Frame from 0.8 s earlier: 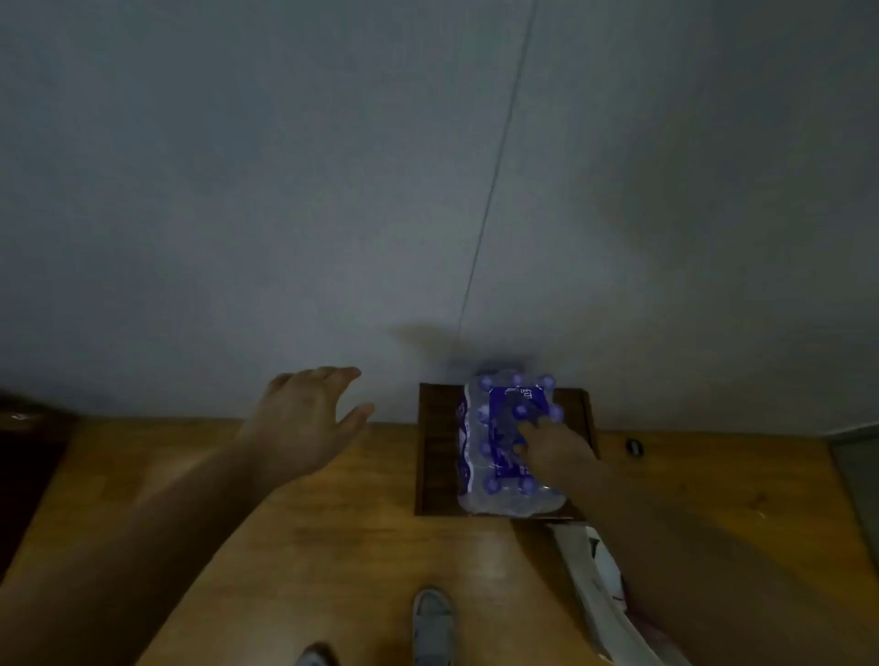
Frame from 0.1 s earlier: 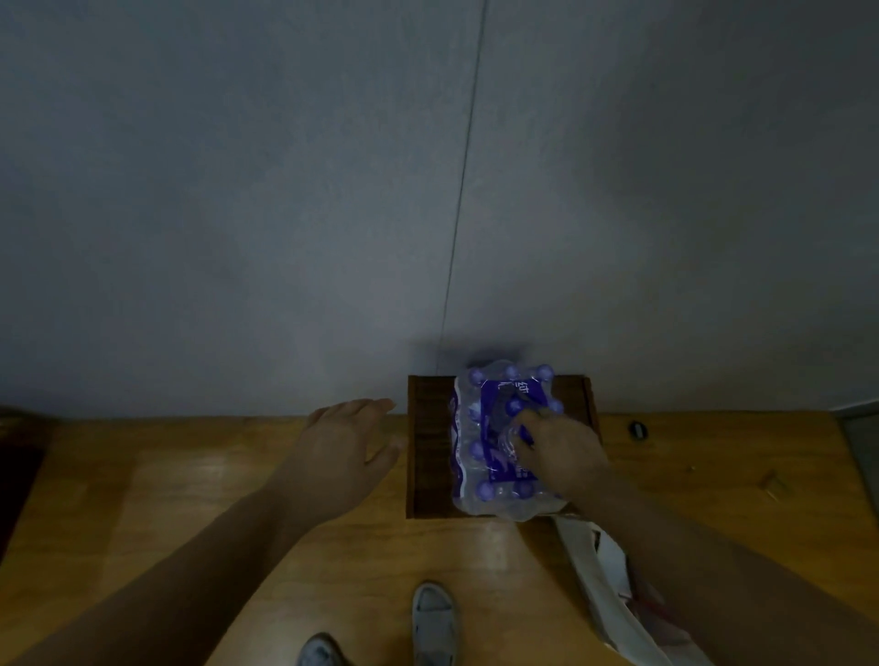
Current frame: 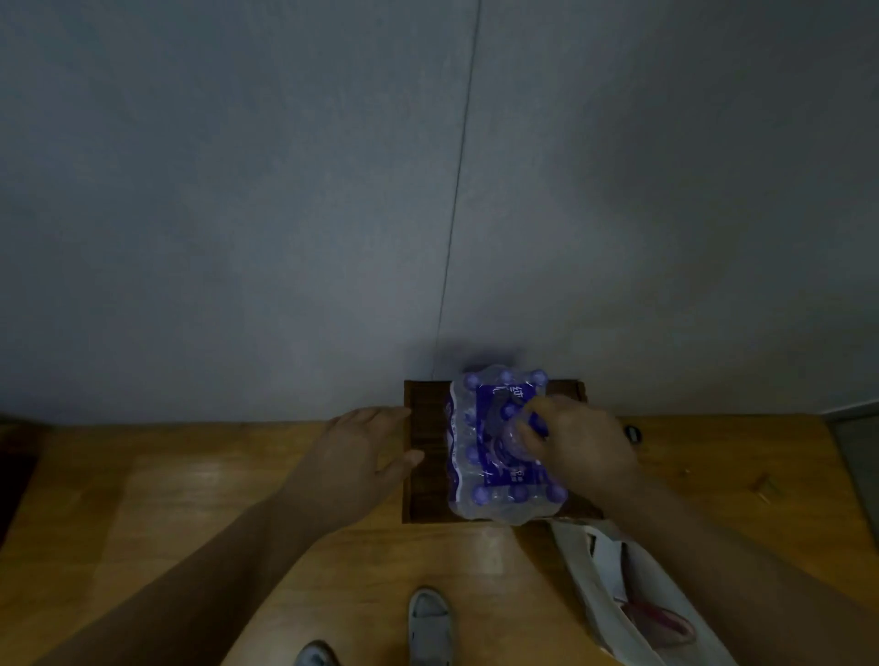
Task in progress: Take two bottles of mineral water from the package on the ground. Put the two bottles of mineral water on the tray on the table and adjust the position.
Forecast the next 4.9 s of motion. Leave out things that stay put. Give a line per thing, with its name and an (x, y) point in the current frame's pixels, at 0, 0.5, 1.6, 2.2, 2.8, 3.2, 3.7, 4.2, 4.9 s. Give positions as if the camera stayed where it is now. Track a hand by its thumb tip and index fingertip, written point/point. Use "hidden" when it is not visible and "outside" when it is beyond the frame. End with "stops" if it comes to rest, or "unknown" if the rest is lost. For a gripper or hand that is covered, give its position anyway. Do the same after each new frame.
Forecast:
water bottle with purple cap and label: (518, 438) (420, 430) outside hidden hidden hidden hidden hidden outside
water bottle with purple cap and label: hidden hidden (236, 484) hidden hidden hidden hidden hidden outside
left hand: (420, 449)/(410, 401) (430, 501)/(408, 428) outside unknown
right hand: (522, 423)/(536, 424) (497, 384)/(501, 378) (234, 430)/(251, 403) unknown

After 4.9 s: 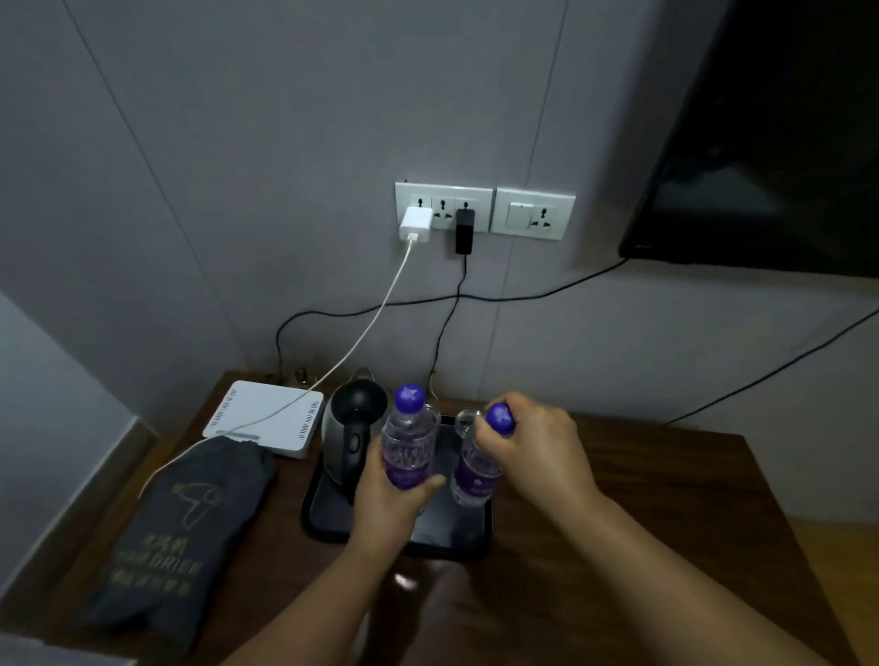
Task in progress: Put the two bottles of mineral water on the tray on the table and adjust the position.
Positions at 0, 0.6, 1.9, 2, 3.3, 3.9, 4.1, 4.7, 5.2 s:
water bottle with purple cap and label: (409, 442) (427, 446) (436, 446) (436, 444) stops
water bottle with purple cap and label: (481, 459) (470, 467) (474, 447) (472, 456) (475, 448) (472, 440) stops
left hand: (445, 488)/(410, 434) (450, 472)/(429, 441) (436, 484)/(431, 454) (439, 481)/(424, 453) (439, 488)/(432, 460) (439, 480)/(421, 466) stops
right hand: (475, 418)/(490, 424) (467, 425)/(488, 439) (455, 485)/(475, 448) (457, 491)/(468, 462) (461, 486)/(467, 459) (460, 482)/(478, 448) (460, 482)/(476, 450) stops

